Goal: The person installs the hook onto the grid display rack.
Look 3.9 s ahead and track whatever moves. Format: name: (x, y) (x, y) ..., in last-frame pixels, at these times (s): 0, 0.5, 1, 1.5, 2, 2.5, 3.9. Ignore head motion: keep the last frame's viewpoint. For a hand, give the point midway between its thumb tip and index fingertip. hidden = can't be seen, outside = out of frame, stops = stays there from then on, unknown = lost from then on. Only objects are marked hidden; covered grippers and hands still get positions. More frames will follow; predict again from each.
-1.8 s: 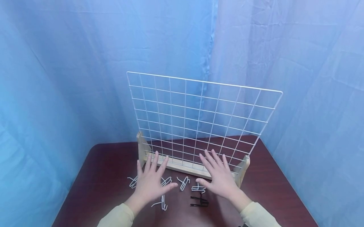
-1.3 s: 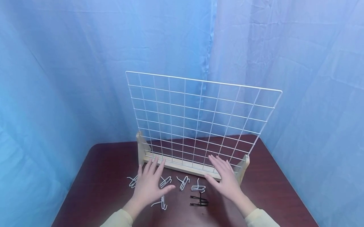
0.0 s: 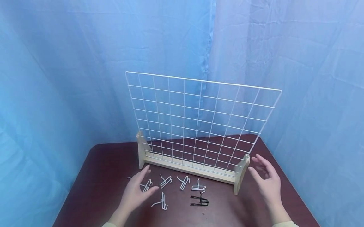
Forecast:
left hand: (157, 175) (155, 184) (157, 192) (158, 195) (160, 200) stops
right hand: (255, 161) (257, 157) (252, 155) (249, 155) stops

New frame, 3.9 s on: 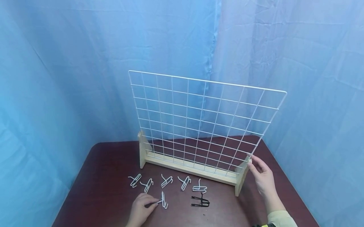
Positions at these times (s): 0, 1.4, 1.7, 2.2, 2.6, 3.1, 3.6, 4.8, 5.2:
white metal hook: (163, 201) (159, 193) (160, 191) (162, 187) (163, 180) (163, 171) (164, 159) (156, 131) (154, 122)
left hand: (162, 200) (158, 191) (158, 189) (160, 185) (160, 178) (160, 170) (161, 159) (152, 132) (151, 124)

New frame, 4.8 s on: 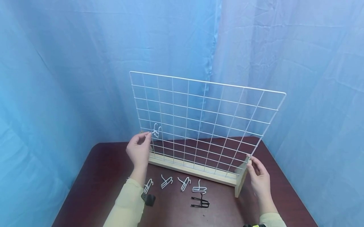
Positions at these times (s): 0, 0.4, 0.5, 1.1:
white metal hook: (156, 131) (155, 123) (155, 121) (153, 114)
left hand: (153, 133) (151, 124) (151, 123) (150, 116)

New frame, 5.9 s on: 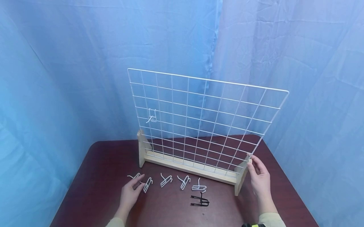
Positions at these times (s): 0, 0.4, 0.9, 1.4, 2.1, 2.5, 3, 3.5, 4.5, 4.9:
white metal hook: (147, 185) (148, 186) (152, 189) stops
left hand: (148, 178) (147, 181) (151, 185) (150, 184) (150, 185) stops

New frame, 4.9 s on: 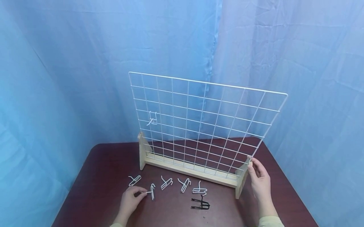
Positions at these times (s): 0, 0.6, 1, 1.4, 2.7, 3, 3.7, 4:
white metal hook: (152, 192) (152, 189) (154, 185) (156, 178) (165, 150) (166, 142) (168, 128) (167, 123)
left hand: (150, 190) (150, 187) (152, 183) (153, 177) (162, 150) (162, 142) (164, 129) (164, 125)

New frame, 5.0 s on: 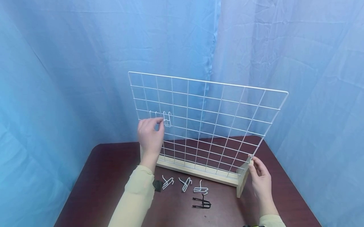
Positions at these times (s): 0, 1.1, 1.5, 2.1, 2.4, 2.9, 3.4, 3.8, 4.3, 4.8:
left hand: (165, 119) (167, 124) (166, 130) (168, 145) (168, 152) (165, 161) (165, 172) (167, 179) (168, 182) (168, 183)

